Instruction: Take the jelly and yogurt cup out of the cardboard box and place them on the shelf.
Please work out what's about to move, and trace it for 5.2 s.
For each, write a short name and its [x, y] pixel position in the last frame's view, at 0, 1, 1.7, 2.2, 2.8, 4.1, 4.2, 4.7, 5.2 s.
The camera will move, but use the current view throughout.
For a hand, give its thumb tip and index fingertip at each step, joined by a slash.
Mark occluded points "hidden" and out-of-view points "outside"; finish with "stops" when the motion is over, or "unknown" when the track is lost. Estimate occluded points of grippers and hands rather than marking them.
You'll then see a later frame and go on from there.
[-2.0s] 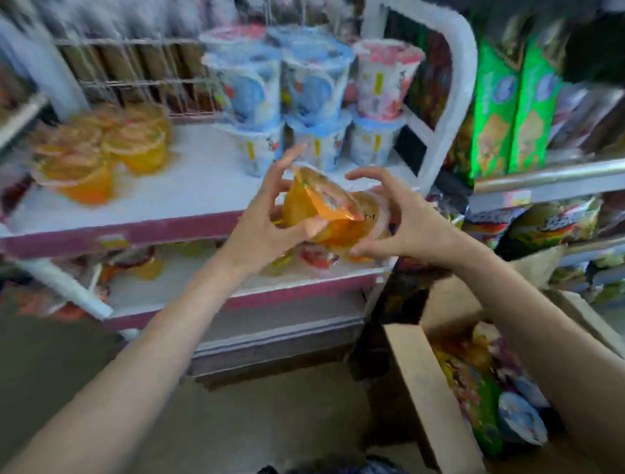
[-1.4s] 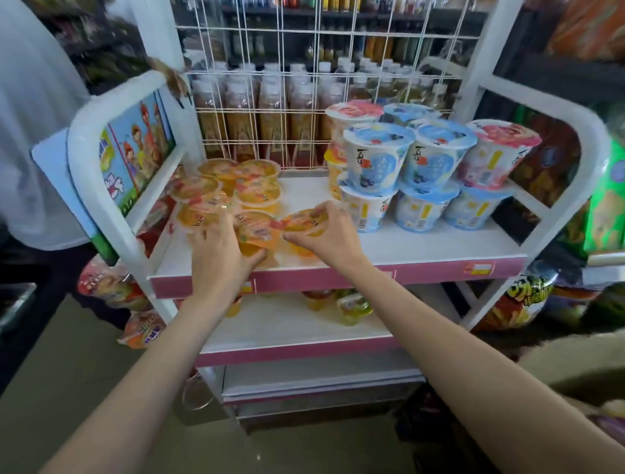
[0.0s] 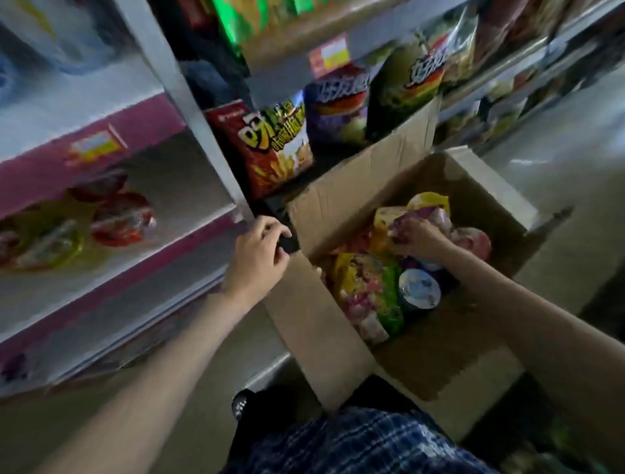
orange jelly cup: hidden [378, 236] outside outside outside stops
pink spouted jelly pouch: [365, 319] [365, 319] [365, 319] [365, 319] [365, 319] [365, 319] [365, 319] [381, 240] [396, 234]
left hand: [279, 250]/[286, 239] [301, 270]/[302, 256] outside outside outside [307, 293]/[303, 267] [308, 295]/[304, 269] [365, 273]/[346, 239] [396, 240]/[379, 226]
right hand: [386, 251]/[398, 236] [375, 256]/[369, 208] outside outside outside [359, 305]/[355, 295] [364, 294]/[357, 296] [398, 239]/[391, 238] [408, 191]/[404, 171]

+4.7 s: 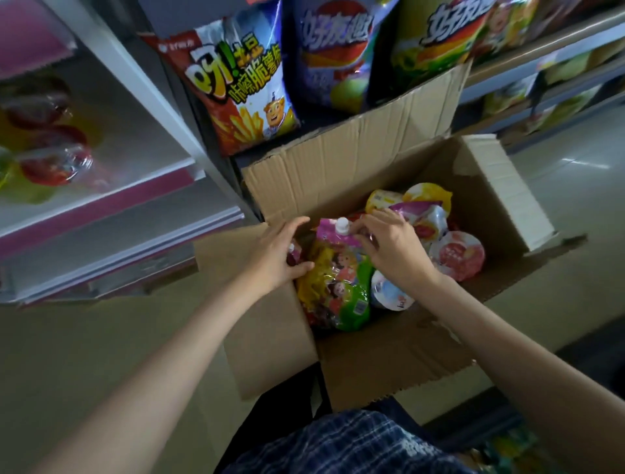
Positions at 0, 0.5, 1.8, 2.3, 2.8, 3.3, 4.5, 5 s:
pink spouted jelly pouch: [338, 233] [356, 230] [30, 267] outside outside outside [115, 117] [119, 104]
pink spouted jelly pouch: [422, 219] [422, 219] [133, 219] [96, 175] [116, 175] [87, 110] hidden hidden
left hand: [316, 265]/[307, 222] [357, 236]/[342, 216] [36, 257]/[11, 252] outside outside outside [56, 192]/[72, 153] [99, 244]/[107, 219]
right hand: [361, 235]/[354, 233] [383, 180]/[386, 155] [195, 177]/[177, 148] [99, 174]/[143, 143] [116, 157]/[146, 131] [116, 88]/[133, 88] [151, 163]/[118, 118] [214, 230]/[204, 195]

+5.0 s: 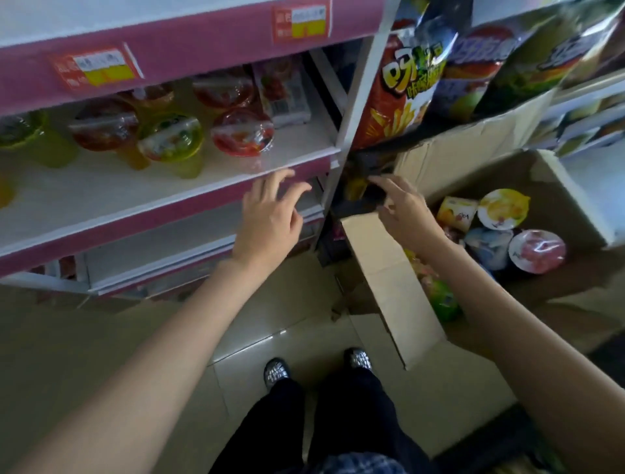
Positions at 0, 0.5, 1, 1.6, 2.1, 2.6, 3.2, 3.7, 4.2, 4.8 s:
pink spouted jelly pouch: hidden hidden [417, 229] [426, 223] [354, 156] [292, 115] [300, 129] stops
blue yogurt cup: [480, 280] [480, 280] [480, 280] [480, 280] [480, 280] [480, 280] [480, 280] [478, 279] [498, 232] [487, 227]
left hand: [290, 211]/[300, 188] [406, 241]/[417, 226] [409, 231]/[404, 223] [403, 242]/[399, 213] [377, 160]/[351, 139] [247, 157]/[251, 121] [401, 214]/[413, 205] [433, 240]/[435, 231] [510, 265]/[475, 216] [500, 231]/[461, 214]
right hand: [382, 207]/[371, 176] [444, 256]/[448, 247] [415, 256]/[416, 227] [434, 220]/[427, 213] [362, 203]/[367, 144] [299, 148]/[305, 115] [504, 236]/[500, 230] [466, 289]/[463, 261] [504, 231]/[486, 212] [513, 269]/[523, 225]

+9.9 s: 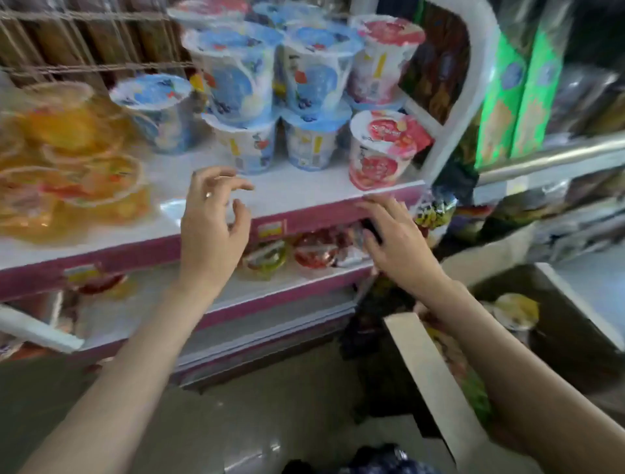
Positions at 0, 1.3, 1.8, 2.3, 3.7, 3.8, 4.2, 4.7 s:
yellow yogurt cup: [516, 313] [540, 315] [518, 318] [514, 308] [228, 171] [207, 171] [200, 170] [232, 174]
blue yogurt cup: hidden [549, 349] [549, 349] [538, 344] [344, 163] [308, 155] [286, 164] [315, 167]
left hand: [238, 200]/[251, 189] [502, 334]/[479, 301] [529, 330]/[465, 297] [521, 320]/[458, 284] [258, 186]/[180, 143] [235, 187]/[167, 150] [220, 187]/[173, 144] [387, 243]/[400, 214]
right hand: [365, 231]/[357, 206] [531, 317]/[518, 289] [514, 356]/[505, 328] [506, 348]/[508, 313] [310, 173]/[332, 120] [279, 177]/[297, 125] [288, 181]/[278, 139] [470, 222]/[454, 199]

